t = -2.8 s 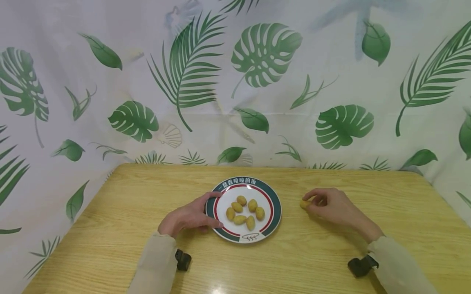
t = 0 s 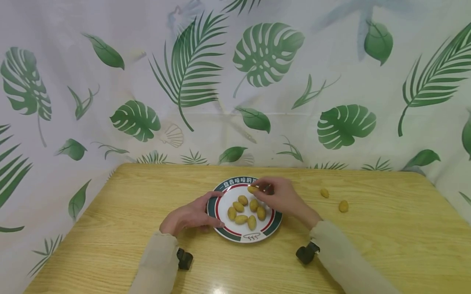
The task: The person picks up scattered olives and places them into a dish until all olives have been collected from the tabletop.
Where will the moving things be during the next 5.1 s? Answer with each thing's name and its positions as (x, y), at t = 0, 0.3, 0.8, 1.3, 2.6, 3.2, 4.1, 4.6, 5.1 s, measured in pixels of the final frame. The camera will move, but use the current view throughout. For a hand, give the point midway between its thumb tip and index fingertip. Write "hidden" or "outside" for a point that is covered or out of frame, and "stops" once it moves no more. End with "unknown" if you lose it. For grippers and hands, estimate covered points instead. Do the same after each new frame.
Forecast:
right hand: (258, 188) (256, 188) (256, 192) (260, 189) (280, 189) (301, 187) (325, 188) (337, 190) (343, 196)

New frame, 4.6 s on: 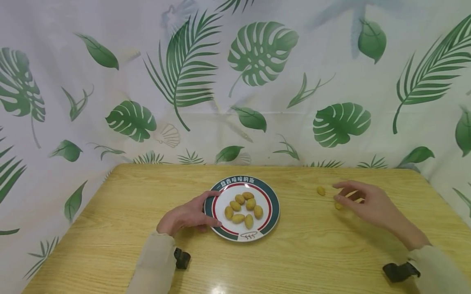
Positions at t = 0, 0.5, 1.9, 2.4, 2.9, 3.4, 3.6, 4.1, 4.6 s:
yellow-green olive: (339, 204) (339, 204) (336, 205) (336, 202) (329, 198) (319, 195) (314, 194) (298, 193) (279, 195)
right hand: (333, 188) (339, 194) (332, 201) (332, 198) (328, 195) (318, 192) (313, 191) (298, 191) (282, 192)

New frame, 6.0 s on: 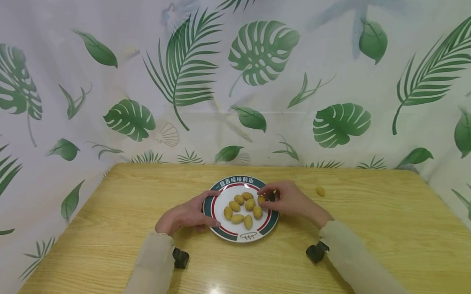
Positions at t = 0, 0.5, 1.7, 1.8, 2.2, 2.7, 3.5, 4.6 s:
right hand: (264, 196) (269, 193) (299, 184) (302, 184) (312, 182) (322, 183) (321, 186) (319, 190)

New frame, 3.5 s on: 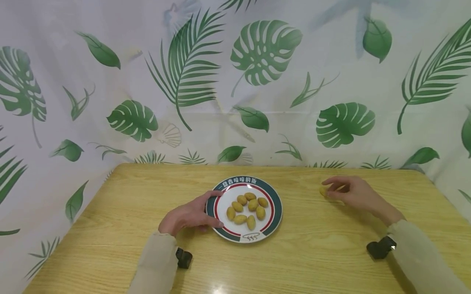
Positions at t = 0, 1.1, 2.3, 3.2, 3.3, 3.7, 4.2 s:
yellow-green olive: (323, 191) (323, 192) (316, 191) (295, 187) (291, 187) (282, 186) (272, 188)
right hand: (324, 186) (322, 190) (316, 189) (297, 185) (294, 185) (286, 184) (276, 185)

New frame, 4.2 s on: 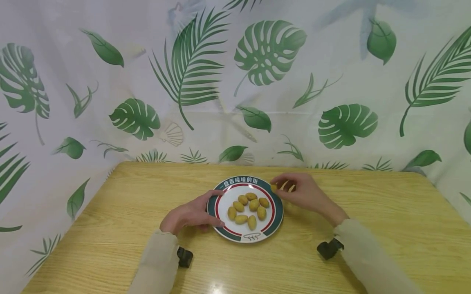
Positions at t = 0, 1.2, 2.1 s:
yellow-green olive: (274, 188) (245, 187) (234, 196)
right hand: (277, 185) (251, 186) (243, 193)

